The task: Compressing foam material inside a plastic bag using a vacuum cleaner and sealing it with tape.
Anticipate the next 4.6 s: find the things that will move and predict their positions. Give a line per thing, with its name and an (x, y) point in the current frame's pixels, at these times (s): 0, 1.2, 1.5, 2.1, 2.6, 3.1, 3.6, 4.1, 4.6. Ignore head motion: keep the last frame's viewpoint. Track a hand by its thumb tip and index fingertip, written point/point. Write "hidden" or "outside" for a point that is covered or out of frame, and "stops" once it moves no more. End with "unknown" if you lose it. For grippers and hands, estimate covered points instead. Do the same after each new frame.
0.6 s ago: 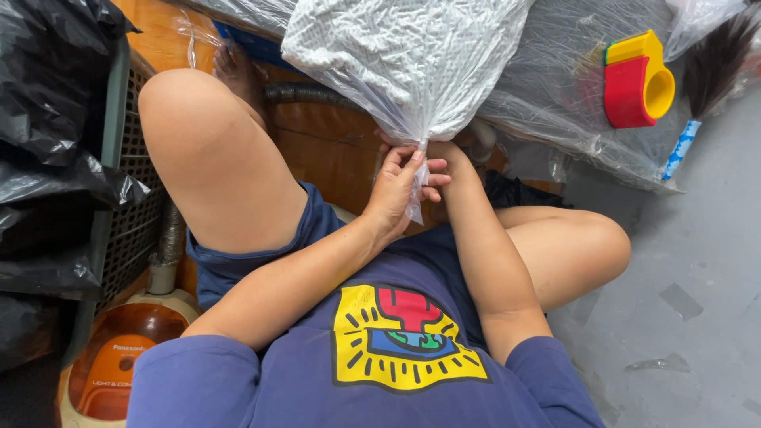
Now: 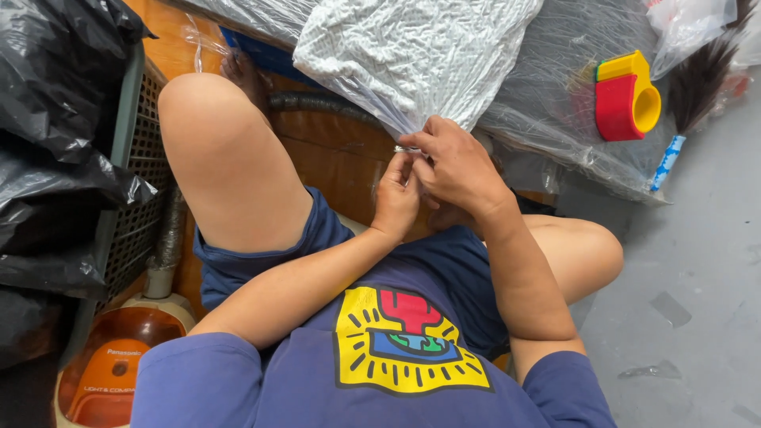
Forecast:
white foam in clear plastic bag: (416, 53) outside outside outside outside outside outside outside outside
left hand: (415, 164)/(422, 161) (461, 122)/(459, 134) (473, 111)/(463, 128) (399, 143)/(434, 128) outside (419, 129)/(475, 71) (417, 85)/(493, 68) (468, 67)/(494, 58) (476, 46)/(491, 1)
right hand: (419, 161)/(405, 146) (470, 139)/(469, 116) (484, 124)/(485, 109) (528, 99)/(538, 72) (525, 108)/(531, 82) (525, 104)/(527, 80) (528, 101)/(523, 83) (463, 98)/(508, 48) (483, 73)/(505, 34)

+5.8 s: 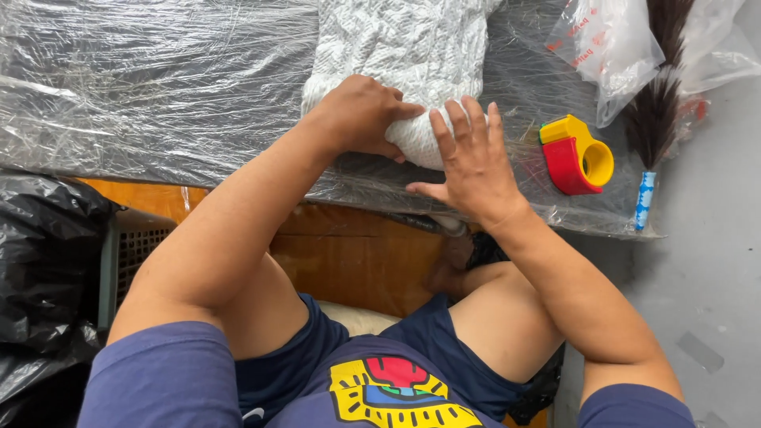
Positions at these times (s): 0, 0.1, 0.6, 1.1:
white foam in clear plastic bag: (402, 69) (403, 67) (408, 54) (424, 64)
left hand: (395, 163)/(416, 109) (397, 159)/(416, 106) (410, 144)/(405, 66) (394, 156)/(411, 96)
right hand: (411, 178)/(434, 108) (415, 170)/(437, 101) (434, 143)/(443, 89) (443, 171)/(459, 111)

